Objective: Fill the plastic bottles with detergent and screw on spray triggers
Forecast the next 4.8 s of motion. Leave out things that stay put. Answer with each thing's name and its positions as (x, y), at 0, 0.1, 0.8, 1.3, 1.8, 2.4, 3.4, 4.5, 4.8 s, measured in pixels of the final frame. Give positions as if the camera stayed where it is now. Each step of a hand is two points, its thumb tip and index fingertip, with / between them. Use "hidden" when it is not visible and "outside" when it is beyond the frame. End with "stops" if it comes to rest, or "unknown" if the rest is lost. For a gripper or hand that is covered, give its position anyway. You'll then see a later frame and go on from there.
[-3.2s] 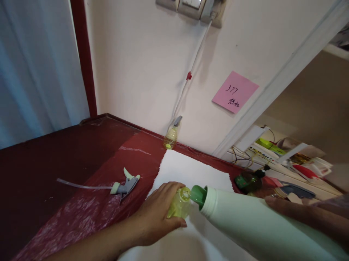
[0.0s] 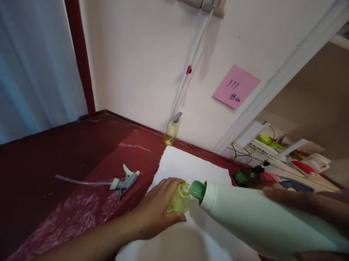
pale green detergent jug: hidden hidden hidden (248, 179) (213, 163) (215, 160) stops
grey and green spray trigger with tube: (126, 182) (126, 182) (126, 182) (126, 182) (126, 182) (126, 182) hidden (187, 173) (187, 176)
left hand: (184, 220)/(185, 185) (184, 220)/(185, 185) (183, 217)/(185, 184) (180, 211)/(181, 180) (179, 210)/(179, 180) unknown

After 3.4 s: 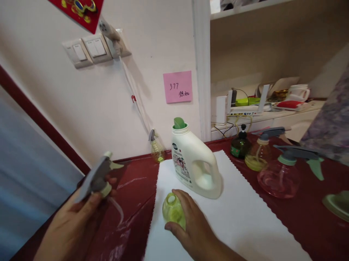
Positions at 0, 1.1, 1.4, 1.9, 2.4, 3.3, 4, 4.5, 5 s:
yellow translucent plastic bottle: (173, 211) (174, 211) (176, 211) (175, 216) (173, 220) (174, 218) (174, 218) (175, 217) (177, 213)
grey and green spray trigger with tube: hidden (166, 187) (168, 189) (172, 191) (167, 204) (166, 202) (165, 200) (166, 196) (172, 192)
right hand: (172, 226)/(173, 193) (168, 230)/(169, 190) (169, 228)/(169, 191) (181, 196)/(160, 182) (169, 200)/(157, 205) (172, 199)/(159, 199) (171, 197)/(161, 196) (172, 195)/(163, 195) (178, 191)/(167, 187)

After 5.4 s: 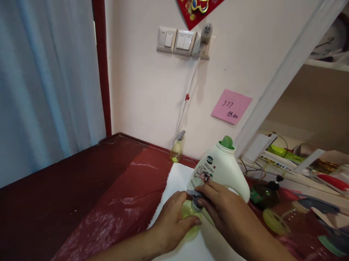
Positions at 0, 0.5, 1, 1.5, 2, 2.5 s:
left hand: (197, 220)/(196, 204) (203, 209)/(196, 202) (201, 215)/(197, 202) stops

